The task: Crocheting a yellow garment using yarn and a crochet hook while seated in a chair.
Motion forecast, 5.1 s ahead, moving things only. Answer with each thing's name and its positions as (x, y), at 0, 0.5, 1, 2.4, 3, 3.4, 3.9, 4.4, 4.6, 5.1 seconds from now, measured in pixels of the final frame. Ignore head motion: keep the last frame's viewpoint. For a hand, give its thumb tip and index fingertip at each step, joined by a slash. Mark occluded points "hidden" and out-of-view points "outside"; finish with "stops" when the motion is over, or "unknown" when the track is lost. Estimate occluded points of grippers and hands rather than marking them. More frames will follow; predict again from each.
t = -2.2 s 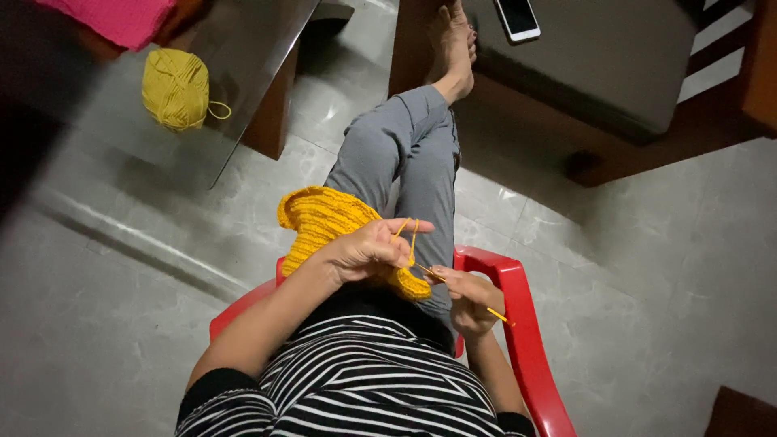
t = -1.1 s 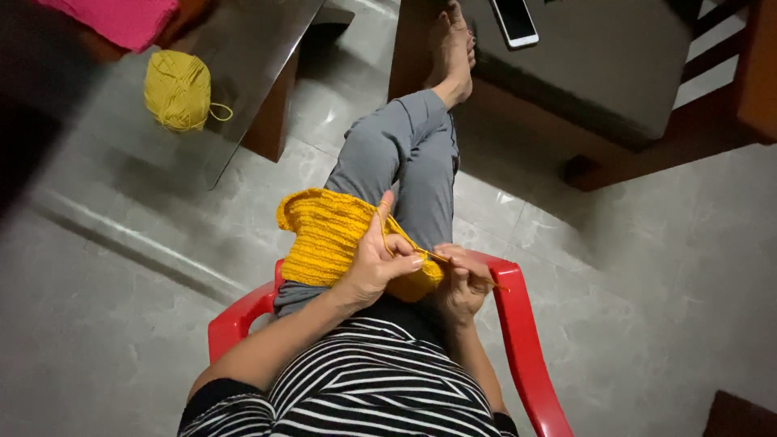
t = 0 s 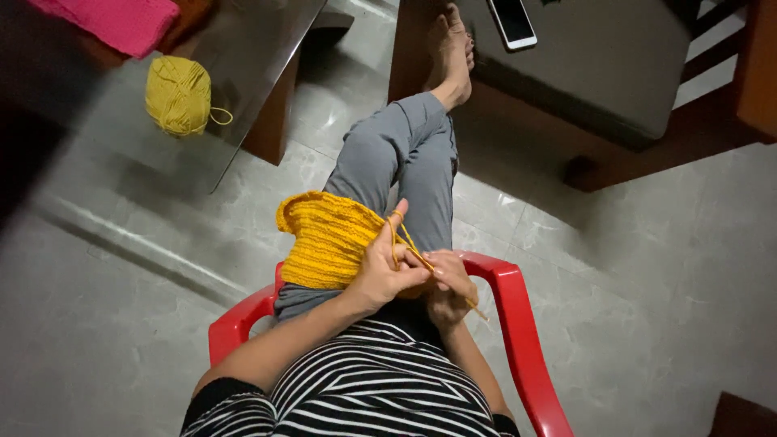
golden yellow crocheted garment: (340, 240) (341, 241) (340, 240) (338, 236) (342, 238) (341, 240) (357, 232) (361, 243) (363, 242) (334, 241)
orange crochet hook: (455, 288) (460, 274) (467, 288) (491, 276) (478, 284) (446, 269) (459, 273) (459, 258) (467, 257) (447, 261)
left hand: (430, 275)/(399, 204) (422, 265)/(387, 202) (422, 271)/(397, 199) (416, 259)/(419, 217) (418, 259)/(428, 238) (423, 273)/(414, 215) (387, 265)/(366, 281) (345, 250)/(345, 271) (335, 266)/(334, 287) (214, 259)/(209, 258)
right hand: (439, 285)/(432, 272) (450, 275)/(440, 262) (455, 288)/(445, 275) (493, 278)/(476, 273) (464, 278)/(455, 267) (438, 264)/(433, 253) (450, 253)/(450, 240) (455, 249)/(452, 237) (463, 249)/(459, 238) (434, 265)/(446, 243)

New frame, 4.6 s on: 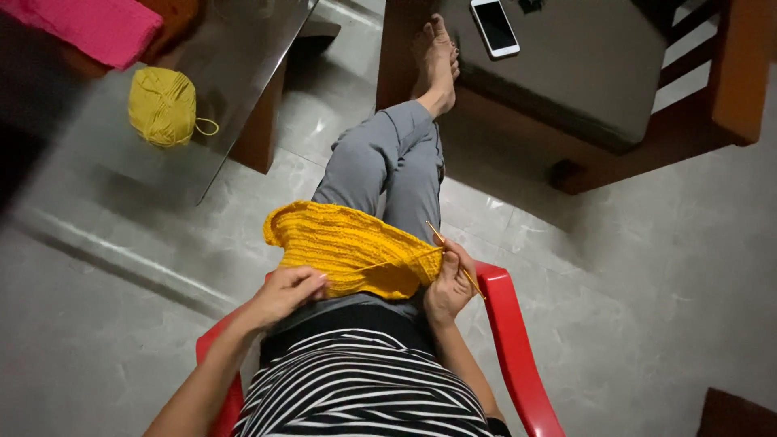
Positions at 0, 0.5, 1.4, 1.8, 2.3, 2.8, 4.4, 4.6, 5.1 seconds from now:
golden yellow crocheted garment: (352, 249) (321, 249) (293, 264) (305, 264) stops
orange crochet hook: (456, 261) (437, 266) hidden hidden hidden hidden hidden hidden hidden
mustard yellow yarn ball: (163, 107) (163, 107) (213, 130) (311, 227) (310, 226) (241, 258) (186, 71) (173, 72) (147, 58)
left hand: (325, 274)/(324, 294) (202, 269)/(196, 268) (207, 124)/(219, 113) (300, 213)/(326, 204) (310, 225)/(319, 207) (231, 275)/(266, 228) (202, 111)/(169, 43) (188, 88)/(148, 45) (191, 74)/(137, 31)
right hand: (452, 253)/(447, 243) (424, 270)/(435, 247) (394, 279)/(374, 260) (335, 267)/(351, 219) (358, 252)/(359, 247) (519, 272)/(515, 274) unknown

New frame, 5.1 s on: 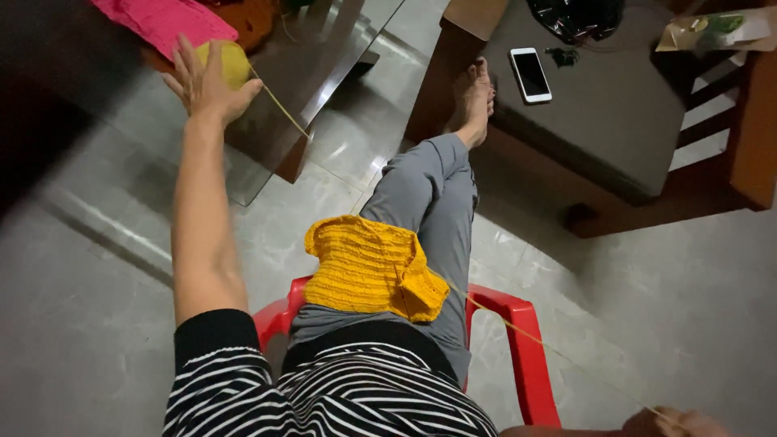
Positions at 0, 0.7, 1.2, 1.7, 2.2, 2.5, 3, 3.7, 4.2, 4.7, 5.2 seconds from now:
golden yellow crocheted garment: (371, 267) (371, 267) (371, 267) (371, 267) (371, 267) (371, 267) (371, 267) (371, 267) (371, 267) (363, 264) (384, 246)
orange crochet hook: hidden hidden hidden hidden hidden hidden hidden hidden hidden (455, 245) (507, 230)
mustard yellow yarn ball: (226, 66) (234, 101) stops
left hand: (259, 84)/(217, 41) (443, 325)/(473, 315) (296, 191)/(301, 176) (417, 271)/(429, 270) (402, 270)/(417, 259) (369, 263)/(379, 230) (286, 210)/(277, 180) (394, 283)/(395, 274) (354, 237)/(367, 241) (248, 214)/(265, 217) (335, 281)/(318, 274)

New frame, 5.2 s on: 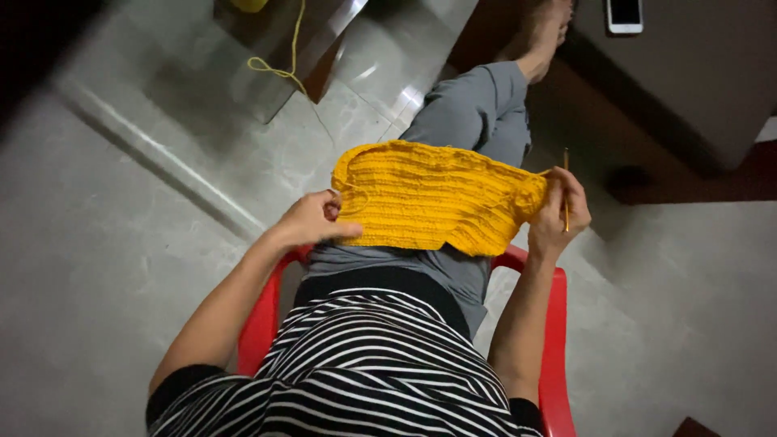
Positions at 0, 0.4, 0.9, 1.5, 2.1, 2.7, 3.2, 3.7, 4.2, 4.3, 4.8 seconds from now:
golden yellow crocheted garment: (431, 198) (437, 163) (426, 240) (439, 231) (449, 227) (444, 221) (441, 224) (445, 230) (469, 239) (471, 240) (459, 233)
orange crochet hook: (566, 192) (554, 152) (590, 214) (568, 235) (559, 266) (515, 243) (542, 247) (548, 255) (557, 264) stops
left hand: (362, 223)/(343, 212) (342, 143)/(333, 136) (317, 238)/(320, 193) (304, 129)/(327, 144) (494, 221)/(526, 179) (486, 268)/(531, 219) (488, 254)/(482, 249) (508, 266)/(527, 220) (509, 241)/(513, 248) (504, 239)/(509, 244) (499, 249)/(488, 254)
right hand: (555, 178)/(552, 169) (528, 173)/(538, 140) (570, 237)/(572, 217) (552, 212)/(557, 207) (541, 257)/(538, 249) (507, 239)/(490, 236) (540, 242)/(527, 233) (550, 248)/(538, 236) (560, 256)/(549, 242) (561, 259)/(549, 245) (569, 262)/(554, 246)

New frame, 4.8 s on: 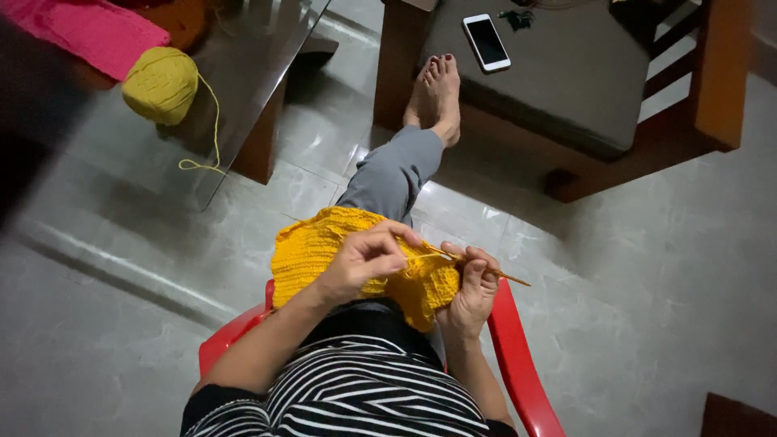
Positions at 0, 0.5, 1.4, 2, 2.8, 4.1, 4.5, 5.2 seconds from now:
golden yellow crocheted garment: (340, 255) (373, 263) (348, 252) (349, 245) (350, 250) (346, 255) (349, 256) (361, 243)
orange crochet hook: (481, 266) (476, 264) (478, 266) (484, 278) (489, 277) (473, 291) (483, 292) (484, 292)
left hand: (406, 264)/(402, 271) (380, 245)/(399, 224) (413, 254)/(429, 244) (431, 271)/(446, 272) (417, 259)/(412, 270) (423, 277)/(433, 276) (415, 272)/(431, 256) (396, 272)/(417, 271)
right hand: (485, 262)/(470, 252) (481, 259)/(468, 248) (480, 260)/(465, 254) (492, 270)/(474, 266) (502, 272)/(483, 268) (460, 280)/(452, 270) (475, 281)/(464, 263) (476, 281)/(466, 263)

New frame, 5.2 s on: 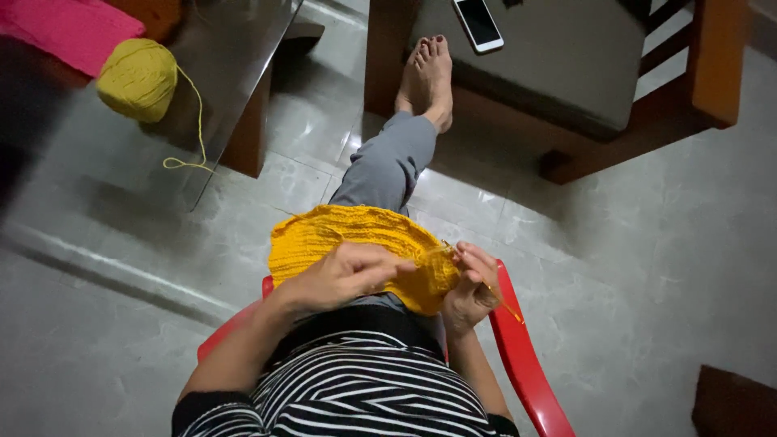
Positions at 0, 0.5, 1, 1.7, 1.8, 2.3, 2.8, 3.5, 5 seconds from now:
golden yellow crocheted garment: (358, 240) (370, 272) (354, 264) (355, 271) (353, 273) (339, 245) (342, 248) (364, 271) (353, 248)
orange crochet hook: (486, 285) (494, 253) (465, 274) (458, 256) (447, 256) (472, 270) (479, 279) (481, 296) (486, 258)
left hand: (397, 271)/(417, 269) (424, 250)/(447, 215) (482, 183)/(461, 199) (421, 252)/(417, 271) (413, 253)/(419, 267) (417, 266)/(420, 260) (414, 278)/(413, 259) (460, 228)/(458, 228) (424, 250)/(420, 266)
right hand: (477, 274)/(466, 256) (498, 255)/(475, 248) (468, 278)/(446, 274) (463, 255)/(438, 250) (458, 253)/(434, 251) (468, 261)/(454, 250) (474, 270)/(458, 259) (470, 288)/(456, 275) (482, 254)/(464, 254)

